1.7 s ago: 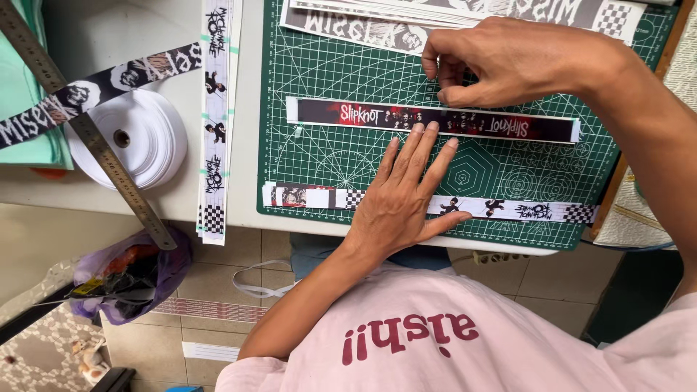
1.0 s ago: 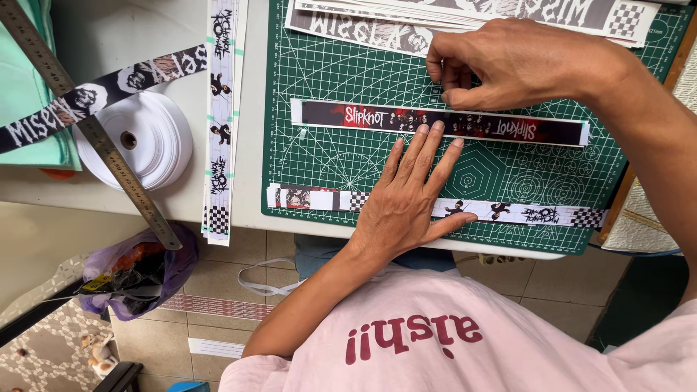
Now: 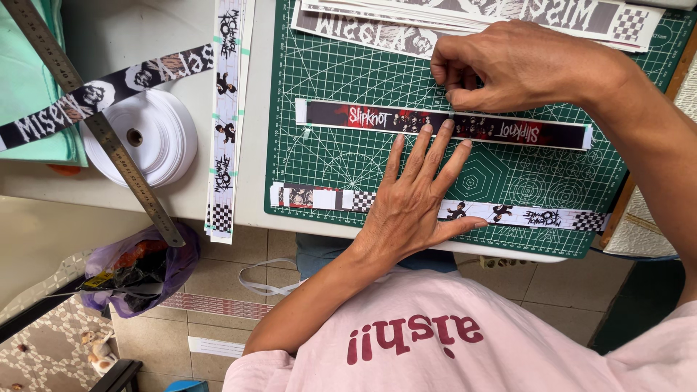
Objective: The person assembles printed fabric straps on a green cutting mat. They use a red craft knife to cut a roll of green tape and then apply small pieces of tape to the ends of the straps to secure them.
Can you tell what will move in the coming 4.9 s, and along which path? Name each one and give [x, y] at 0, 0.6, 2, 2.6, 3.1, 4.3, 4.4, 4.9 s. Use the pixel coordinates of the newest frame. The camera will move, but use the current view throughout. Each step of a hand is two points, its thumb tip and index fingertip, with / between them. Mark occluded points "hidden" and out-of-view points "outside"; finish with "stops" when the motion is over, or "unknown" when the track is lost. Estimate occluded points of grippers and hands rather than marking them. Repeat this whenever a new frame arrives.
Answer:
right hand: [453, 96]/[451, 77] [453, 99]/[452, 80] [455, 116]/[462, 83] stops

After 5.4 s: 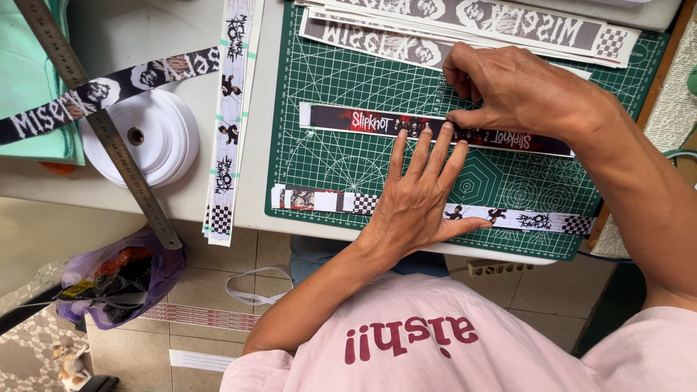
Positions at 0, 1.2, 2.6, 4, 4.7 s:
black and red Slipknot printed strap: [438, 128] [445, 130] [452, 138] [444, 128] [441, 128]
left hand: [491, 227]/[460, 143] [488, 217]/[462, 136] [417, 175]/[412, 159] [396, 169]/[446, 153] [392, 168]/[446, 151]
right hand: [453, 121]/[460, 82] [482, 171]/[474, 141] [465, 183]/[506, 177] [459, 126]/[462, 101] [454, 127]/[455, 101]

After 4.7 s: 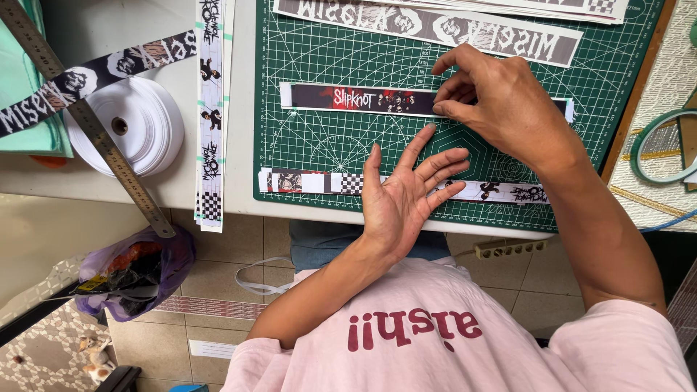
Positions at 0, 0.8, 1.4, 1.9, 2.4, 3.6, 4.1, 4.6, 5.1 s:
left hand: [377, 145]/[434, 128] [376, 149]/[434, 128] [380, 157]/[435, 133] [426, 104]/[423, 101] [426, 100]/[422, 105] [425, 101]/[419, 104] [426, 101]/[418, 105] [424, 100]/[416, 107] [421, 105]/[419, 105]
right hand: [439, 102]/[439, 75] [438, 102]/[438, 69] [433, 100]/[437, 69] [435, 103]/[437, 70] [436, 108]/[432, 73] [436, 110]/[429, 69] [438, 109]/[424, 62] [436, 110]/[421, 61] [438, 115]/[419, 59]

